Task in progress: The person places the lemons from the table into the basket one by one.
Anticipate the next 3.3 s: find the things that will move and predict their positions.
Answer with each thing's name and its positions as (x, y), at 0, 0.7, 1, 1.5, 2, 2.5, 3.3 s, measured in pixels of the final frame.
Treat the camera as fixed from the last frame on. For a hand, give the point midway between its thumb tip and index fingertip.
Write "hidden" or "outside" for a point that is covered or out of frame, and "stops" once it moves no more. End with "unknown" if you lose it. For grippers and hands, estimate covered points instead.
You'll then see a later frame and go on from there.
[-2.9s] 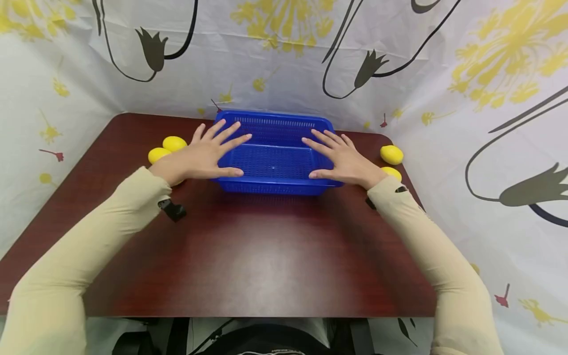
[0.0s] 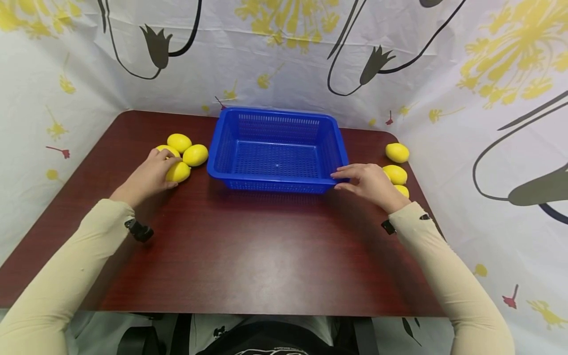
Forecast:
yellow lemon: (177, 173) (176, 171) (178, 165) (186, 144) (208, 125) (239, 117) (291, 116)
left hand: (183, 172) (181, 172) (182, 165) (192, 145) (216, 128) (246, 118) (298, 118)

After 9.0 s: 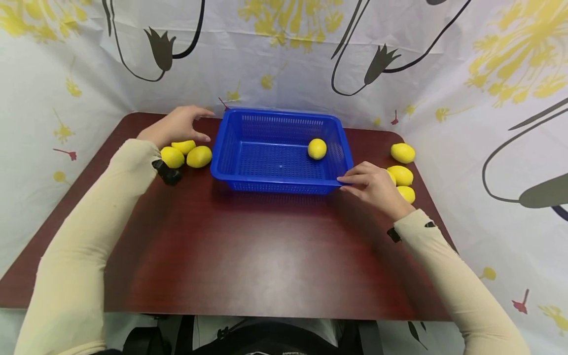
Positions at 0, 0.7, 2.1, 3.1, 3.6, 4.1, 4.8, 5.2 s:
yellow lemon: (200, 157) (200, 157) (203, 158) (203, 157) (203, 157) (204, 157) (203, 135) (210, 115)
left hand: (217, 127) (211, 150) (211, 159) (210, 159) (210, 159) (209, 158) (209, 137) (218, 120)

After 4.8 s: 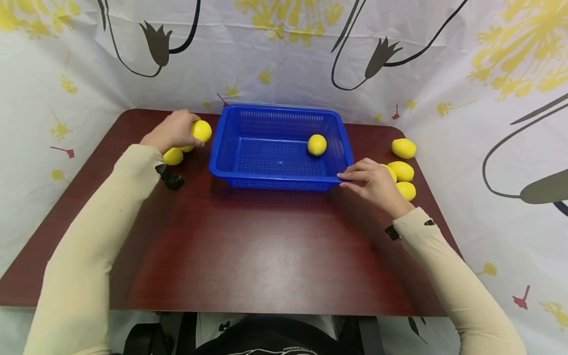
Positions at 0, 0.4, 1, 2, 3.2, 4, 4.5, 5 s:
yellow lemon: (201, 131) (208, 111) (237, 99) (276, 97) (298, 109) (303, 123) (303, 131) (301, 136)
left hand: (207, 134) (215, 116) (245, 104) (283, 102) (305, 113) (309, 127) (308, 134) (306, 142)

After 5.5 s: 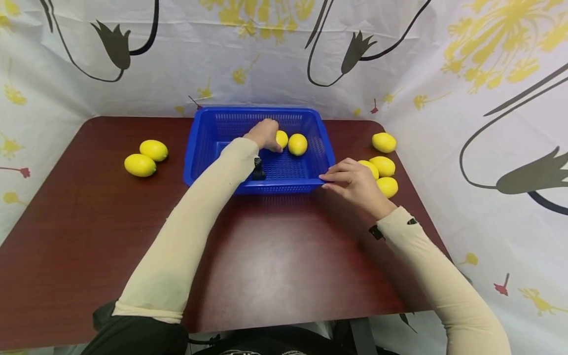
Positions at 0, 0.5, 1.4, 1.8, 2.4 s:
left hand: (284, 144) (285, 144) (282, 137) (281, 122) (280, 94)

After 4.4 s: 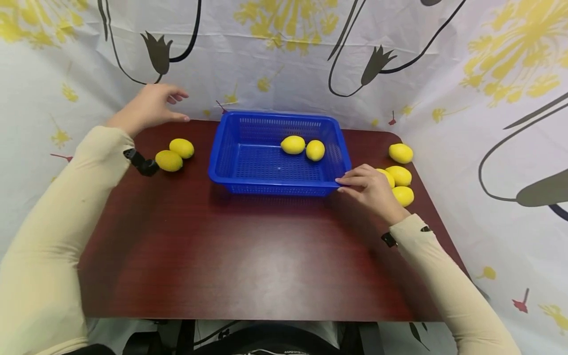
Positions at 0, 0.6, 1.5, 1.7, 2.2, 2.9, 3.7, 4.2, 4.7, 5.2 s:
left hand: (194, 107) (178, 135) (180, 155) (180, 157) (179, 160) (180, 163) (179, 164) (179, 163) (176, 161) (172, 156)

